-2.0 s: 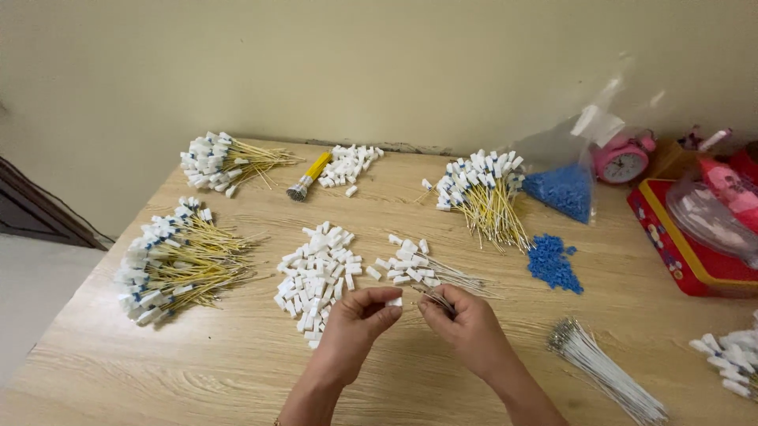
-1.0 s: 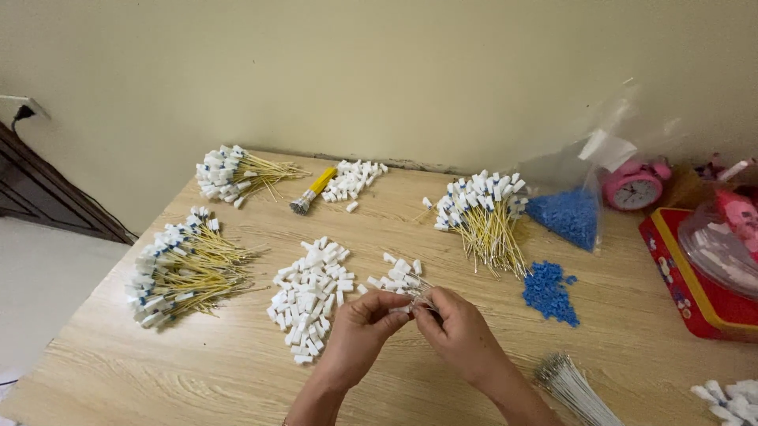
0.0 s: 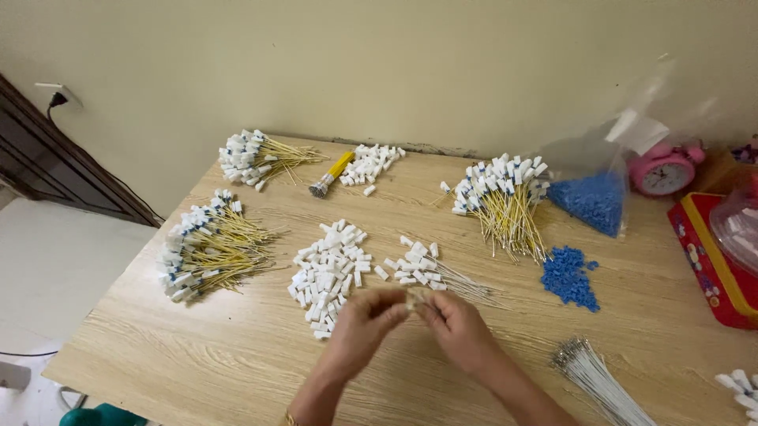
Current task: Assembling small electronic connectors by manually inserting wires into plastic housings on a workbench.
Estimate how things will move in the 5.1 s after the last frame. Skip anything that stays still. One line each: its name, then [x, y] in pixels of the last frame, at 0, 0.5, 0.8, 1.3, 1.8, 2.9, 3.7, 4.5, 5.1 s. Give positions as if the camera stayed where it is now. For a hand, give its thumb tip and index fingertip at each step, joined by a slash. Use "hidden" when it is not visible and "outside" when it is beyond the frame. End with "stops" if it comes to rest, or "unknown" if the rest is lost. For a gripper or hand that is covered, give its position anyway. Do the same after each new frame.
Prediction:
small bunch of white wires: [431, 308] [444, 272] [456, 272] [444, 297] [442, 294] [433, 293] [436, 275] [439, 289] [437, 286]
white connector housing: hidden hidden hidden [412, 292] [397, 286] [407, 286] [394, 300] stops
left hand: [402, 310]/[403, 297] [374, 275]/[377, 270] [383, 279]/[388, 272] [409, 292]/[416, 290] [386, 280]/[400, 283] [398, 281]/[408, 284] [362, 267]/[359, 262] [380, 264]/[380, 262] [399, 287]/[411, 277]
right hand: [419, 309]/[425, 311] [439, 266]/[439, 268] [446, 279]/[445, 281] [426, 302]/[427, 304] [425, 296]/[424, 292] [421, 295]/[426, 293] [431, 280]/[428, 268] [419, 291]/[417, 287] [422, 291]/[424, 287]

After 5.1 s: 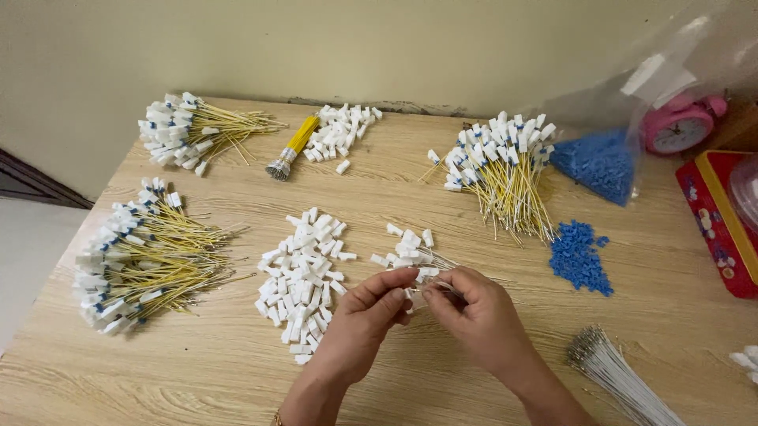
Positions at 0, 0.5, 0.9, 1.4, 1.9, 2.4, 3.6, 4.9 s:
small bunch of white wires: [448, 288] [449, 292] [449, 293] [443, 293] [425, 284] [441, 282] [448, 290] [437, 273]
white connector housing: [410, 292] [409, 292] [407, 290] [413, 290] [404, 290] [402, 306] stops
white connector housing: hidden hidden hidden hidden hidden hidden [409, 285] [396, 297]
left hand: [402, 292]/[414, 277] [396, 292]/[406, 285] [397, 288]/[404, 278] [403, 285]/[409, 279] [394, 273]/[396, 267] [353, 259]/[351, 253] [399, 281]/[408, 280] [343, 268]/[342, 264]
right hand: [431, 296]/[431, 289] [429, 301]/[434, 298] [432, 297]/[435, 295] [430, 298]/[432, 292] [426, 295]/[423, 286] [433, 289]/[428, 272] [435, 295]/[433, 283] [432, 283]/[433, 281]

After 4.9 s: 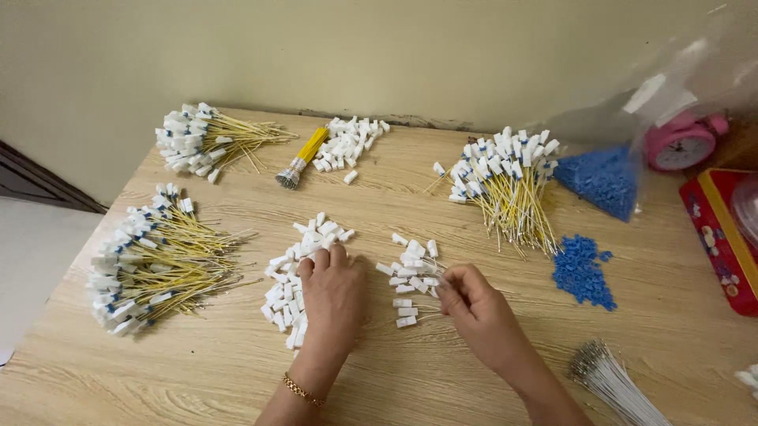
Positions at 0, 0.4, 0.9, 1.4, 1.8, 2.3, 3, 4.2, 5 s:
small bunch of white wires: [445, 282] [457, 292] [459, 294] [460, 297] [460, 304] [455, 301] [445, 290] [450, 296] [469, 293]
left hand: [353, 274]/[352, 270] [388, 276]/[386, 266] [424, 294]/[431, 289] [416, 294]/[419, 287] [414, 293]/[420, 287] [412, 289]/[417, 286] [395, 271]/[386, 263] [430, 291]/[435, 292] [424, 288]/[430, 284]
right hand: [441, 291]/[442, 289] [440, 299]/[436, 293] [439, 299]/[438, 291] [443, 301]/[440, 297] [442, 307]/[443, 304] [443, 304]/[445, 296] [442, 298]/[438, 291] [442, 301]/[440, 296] [448, 301]/[449, 298]

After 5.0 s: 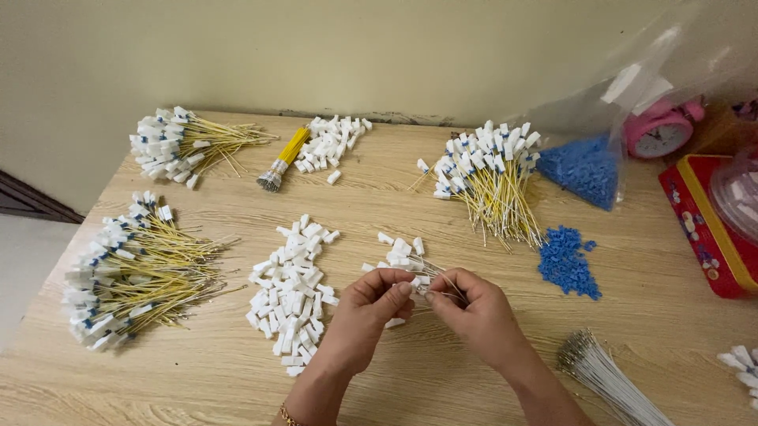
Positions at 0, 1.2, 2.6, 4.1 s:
small bunch of white wires: [452, 290] [435, 293] [443, 293] [443, 293]

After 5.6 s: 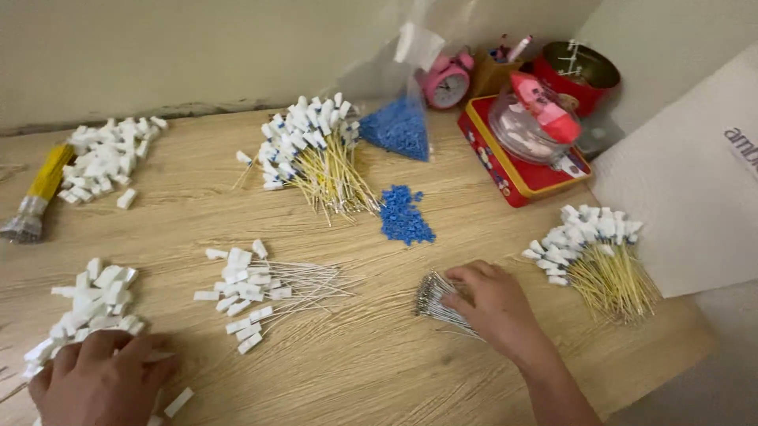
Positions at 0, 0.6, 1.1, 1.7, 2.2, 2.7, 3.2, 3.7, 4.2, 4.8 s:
white connector housing: hidden hidden [279, 354] [230, 344] [215, 347] [218, 348] [223, 350] [230, 353] [237, 326] hidden
single white wire: hidden hidden hidden [303, 315] [257, 335] [255, 338] [257, 341] [260, 345] hidden hidden
left hand: [166, 374]/[146, 350] [203, 371]/[184, 362] [271, 362]/[278, 345] [199, 349]/[218, 352] [185, 349]/[211, 349] [185, 351]/[213, 350] [191, 350]/[212, 357] [202, 350]/[219, 352] [166, 350]/[132, 347] [158, 363]/[138, 351]
right hand: [444, 297]/[452, 277] [457, 327]/[463, 316] [455, 332]/[461, 324] [318, 321]/[314, 308] [252, 345]/[255, 335] [249, 352]/[254, 337] [252, 350]/[255, 340] [255, 355]/[257, 348] [254, 324]/[262, 317] [458, 287]/[471, 273]

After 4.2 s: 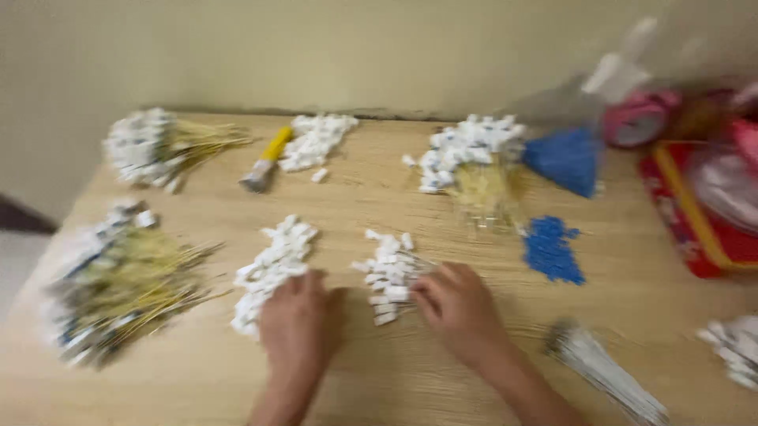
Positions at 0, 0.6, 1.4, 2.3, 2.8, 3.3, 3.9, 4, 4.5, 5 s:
thicker bunch of white wires: hidden hidden [639, 318] [552, 293] [454, 292] [452, 288] [456, 287] [462, 286] [455, 296] [451, 300]
white connector housing: hidden hidden hidden [482, 292] [415, 300] [413, 300] [416, 302] [405, 295] stops
left hand: [341, 292]/[320, 280] [320, 301]/[309, 287] [557, 393]/[568, 384] [487, 303]/[490, 278] [410, 299]/[422, 294] [402, 297]/[415, 292] [407, 297]/[419, 296] [395, 292]/[410, 289] stops
right hand: [413, 296]/[419, 292] [621, 336]/[641, 326] [648, 334]/[651, 329] [533, 301]/[530, 296] [433, 306]/[433, 304] [432, 305]/[433, 301] [437, 305]/[435, 301] [443, 300]/[439, 297] [435, 308]/[436, 302] [432, 311]/[431, 305]

